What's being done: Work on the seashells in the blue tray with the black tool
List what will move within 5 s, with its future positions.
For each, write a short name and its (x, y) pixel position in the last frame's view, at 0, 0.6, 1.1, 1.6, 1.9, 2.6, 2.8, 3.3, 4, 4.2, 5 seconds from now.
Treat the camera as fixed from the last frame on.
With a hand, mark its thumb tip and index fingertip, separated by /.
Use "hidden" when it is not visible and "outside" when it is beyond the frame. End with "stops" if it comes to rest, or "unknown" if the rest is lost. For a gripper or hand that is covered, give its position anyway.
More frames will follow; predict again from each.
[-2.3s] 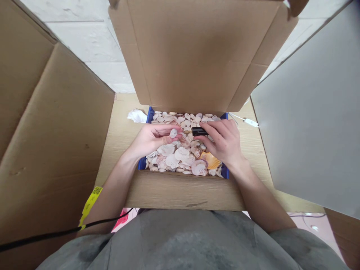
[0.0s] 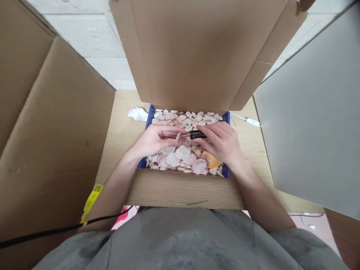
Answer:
small white seashell: (178, 137) (179, 138) (180, 136) (180, 136) (181, 134) (173, 122) (172, 121) (174, 125) (176, 133) stops
black pen-shaped rotary tool: (201, 134) (201, 134) (200, 135) (201, 133) (201, 133) (207, 127) (207, 127) stops
left hand: (183, 144)/(186, 132) (183, 146)/(187, 132) (185, 146)/(189, 131) (184, 144)/(188, 128) (183, 137)/(188, 129) (177, 128)/(180, 114) (175, 127)/(178, 113) (176, 130)/(179, 116) (180, 139)/(184, 127) stops
right hand: (195, 142)/(198, 129) (197, 141)/(198, 129) (194, 143)/(196, 131) (196, 140)/(197, 128) (196, 140)/(197, 127) (201, 133)/(204, 120) (202, 133)/(203, 121) (201, 134)/(203, 122) (204, 133)/(202, 122) (200, 135)/(201, 124) (200, 136)/(201, 124)

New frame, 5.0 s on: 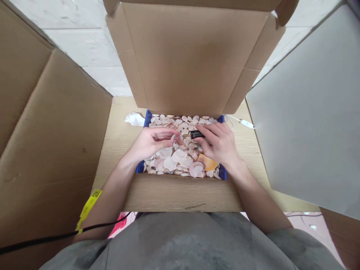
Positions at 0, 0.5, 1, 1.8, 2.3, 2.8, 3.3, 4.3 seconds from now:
small white seashell: (173, 139) (175, 140) (174, 140) (177, 139) (176, 137) (175, 136) (170, 129) (173, 136)
left hand: (177, 144)/(180, 134) (178, 145)/(182, 136) (177, 144)/(180, 134) (179, 146)/(182, 132) (179, 142)/(181, 130) (178, 141)/(179, 130) (173, 133)/(174, 123) (178, 141)/(180, 134)
right hand: (196, 139)/(196, 129) (204, 136)/(195, 130) (192, 143)/(194, 131) (193, 143)/(192, 131) (194, 141)/(194, 130) (194, 141)/(194, 129) (196, 139)/(197, 127) (202, 136)/(196, 126)

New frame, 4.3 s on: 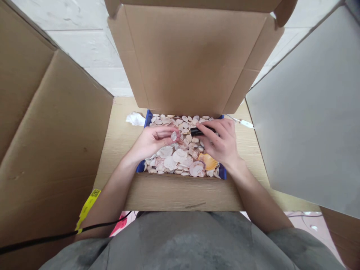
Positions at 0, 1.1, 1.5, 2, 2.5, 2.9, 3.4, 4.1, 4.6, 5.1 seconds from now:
small white seashell: (174, 136) (174, 137) (173, 137) (174, 137) (175, 139) (175, 139) (177, 140) (176, 135) (170, 128) (170, 130)
black pen-shaped rotary tool: (202, 131) (201, 133) (201, 134) (200, 134) (199, 135) (197, 136) (196, 136) (195, 138) (200, 132) (200, 131)
left hand: (178, 140)/(181, 133) (178, 141)/(180, 135) (179, 141)/(180, 135) (179, 141)/(181, 134) (180, 142)/(181, 135) (180, 144)/(182, 134) (181, 146)/(184, 136) (179, 140)/(182, 131) (174, 130)/(175, 122) (174, 131)/(175, 124)
right hand: (202, 136)/(196, 125) (199, 137)/(195, 127) (195, 139)/(195, 129) (200, 137)/(194, 128) (201, 138)/(193, 131) (194, 143)/(192, 132) (201, 139)/(191, 133) (191, 145)/(191, 134) (195, 138)/(196, 126) (195, 138)/(196, 126)

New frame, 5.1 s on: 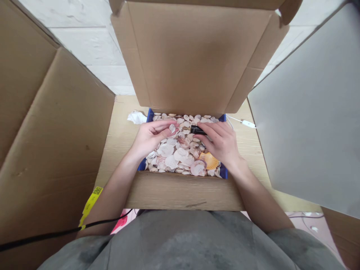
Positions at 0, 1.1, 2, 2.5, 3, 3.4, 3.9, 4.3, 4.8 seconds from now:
small white seashell: (172, 128) (177, 136) (178, 138) (179, 138) (179, 137) (176, 134) (172, 129) (172, 130) (175, 135)
left hand: (175, 130)/(177, 123) (181, 139)/(183, 132) (182, 143)/(184, 133) (182, 143)/(184, 132) (181, 141)/(184, 131) (180, 138)/(182, 130) (176, 132)/(177, 126) (176, 133)/(177, 127) (178, 138)/(181, 130)
right hand: (197, 137)/(198, 125) (198, 138)/(196, 128) (193, 141)/(193, 131) (194, 141)/(194, 131) (194, 141)/(194, 129) (195, 139)/(196, 128) (198, 136)/(199, 125) stops

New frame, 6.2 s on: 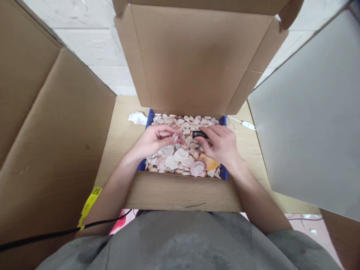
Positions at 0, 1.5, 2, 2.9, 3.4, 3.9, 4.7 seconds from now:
left hand: (179, 140)/(182, 135) (179, 140)/(181, 134) (181, 143)/(182, 137) (182, 145)/(183, 138) (182, 145)/(183, 135) (182, 144)/(184, 130) (178, 134)/(179, 124)
right hand: (197, 139)/(199, 131) (195, 140)/(197, 132) (194, 143)/(196, 132) (191, 144)/(194, 135) (193, 143)/(194, 132) (195, 142)/(195, 130) (198, 139)/(199, 126)

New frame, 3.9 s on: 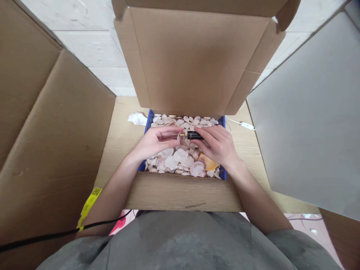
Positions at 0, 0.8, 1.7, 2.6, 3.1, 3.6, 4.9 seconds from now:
small white seashell: (179, 138) (174, 131) (173, 130) (172, 129) (174, 131) (174, 132) (176, 138)
black pen-shaped rotary tool: (199, 136) (202, 132) (203, 132) (204, 129) (203, 130) (203, 130) (202, 134)
left hand: (181, 144)/(184, 130) (177, 134)/(178, 124) (176, 135)/(178, 125) (176, 132)/(177, 122) (177, 134)/(178, 125) (178, 135)/(179, 126) (180, 143)/(183, 134)
right hand: (194, 142)/(195, 130) (198, 139)/(198, 127) (198, 137)/(199, 126) (202, 134)/(202, 125) (200, 136)/(200, 125) (201, 136)/(199, 125) (203, 136)/(197, 130)

